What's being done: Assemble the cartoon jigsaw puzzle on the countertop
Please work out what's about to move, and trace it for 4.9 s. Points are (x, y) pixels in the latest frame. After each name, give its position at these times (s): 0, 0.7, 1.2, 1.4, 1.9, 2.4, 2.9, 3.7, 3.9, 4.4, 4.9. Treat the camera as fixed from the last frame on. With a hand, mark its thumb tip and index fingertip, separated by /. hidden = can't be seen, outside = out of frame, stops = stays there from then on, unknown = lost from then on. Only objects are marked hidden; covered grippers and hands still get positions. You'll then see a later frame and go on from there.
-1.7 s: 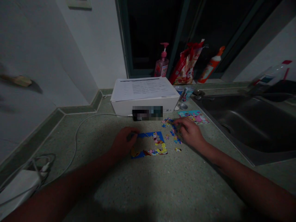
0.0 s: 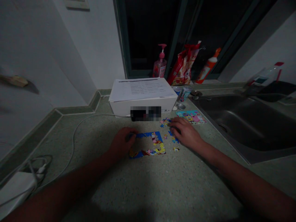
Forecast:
right hand: (173, 129)/(168, 126) (174, 130)/(169, 130) (175, 130)/(168, 128) (174, 131)/(168, 129) (172, 133)/(167, 132) (173, 133)/(167, 132) (172, 134)/(168, 133) (170, 136)/(166, 132) stops

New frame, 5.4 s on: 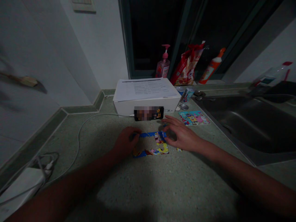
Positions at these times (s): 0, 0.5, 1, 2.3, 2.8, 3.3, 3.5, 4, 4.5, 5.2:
right hand: (166, 138)/(164, 133) (165, 140)/(162, 135) (164, 140)/(162, 135) (161, 141)/(158, 135) (161, 140)/(158, 137) (163, 137)/(160, 138) (164, 135)/(162, 136) (173, 131)/(171, 131) (173, 131)/(170, 132) (177, 128)/(174, 128)

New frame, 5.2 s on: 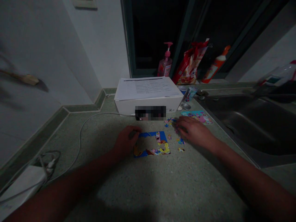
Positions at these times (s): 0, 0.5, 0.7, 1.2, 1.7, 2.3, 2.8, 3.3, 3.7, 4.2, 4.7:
right hand: (178, 128)/(175, 128) (185, 129)/(181, 131) (185, 127)/(182, 129) (183, 128)/(179, 129) unknown

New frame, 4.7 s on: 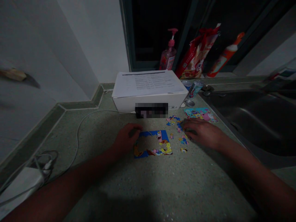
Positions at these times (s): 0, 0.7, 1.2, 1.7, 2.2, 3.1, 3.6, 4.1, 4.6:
yellow and white jigsaw piece: (184, 150) (183, 151) (182, 149) (181, 150) (168, 141) (171, 137) stops
right hand: (186, 131)/(182, 131) (187, 151)/(185, 154) (187, 149)/(187, 153) (185, 150)/(185, 153) (170, 143)/(166, 140) (172, 140)/(166, 135) stops

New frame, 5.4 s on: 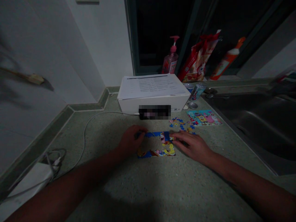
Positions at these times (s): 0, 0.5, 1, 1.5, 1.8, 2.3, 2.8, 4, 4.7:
yellow and white jigsaw piece: (172, 138) (171, 140) (171, 140) (169, 144) (168, 147) stops
right hand: (175, 141)/(169, 137) (174, 142)/(167, 139) (174, 143)/(168, 139) (172, 146)/(167, 142) (171, 149)/(165, 145) (171, 148)/(165, 144) (171, 149)/(164, 143) (170, 149)/(166, 144) (171, 148)/(167, 148)

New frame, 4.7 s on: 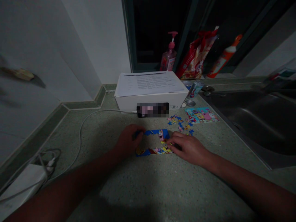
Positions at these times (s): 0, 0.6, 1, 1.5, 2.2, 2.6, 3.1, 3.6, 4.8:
right hand: (170, 145)/(165, 146) (181, 129)/(178, 131) stops

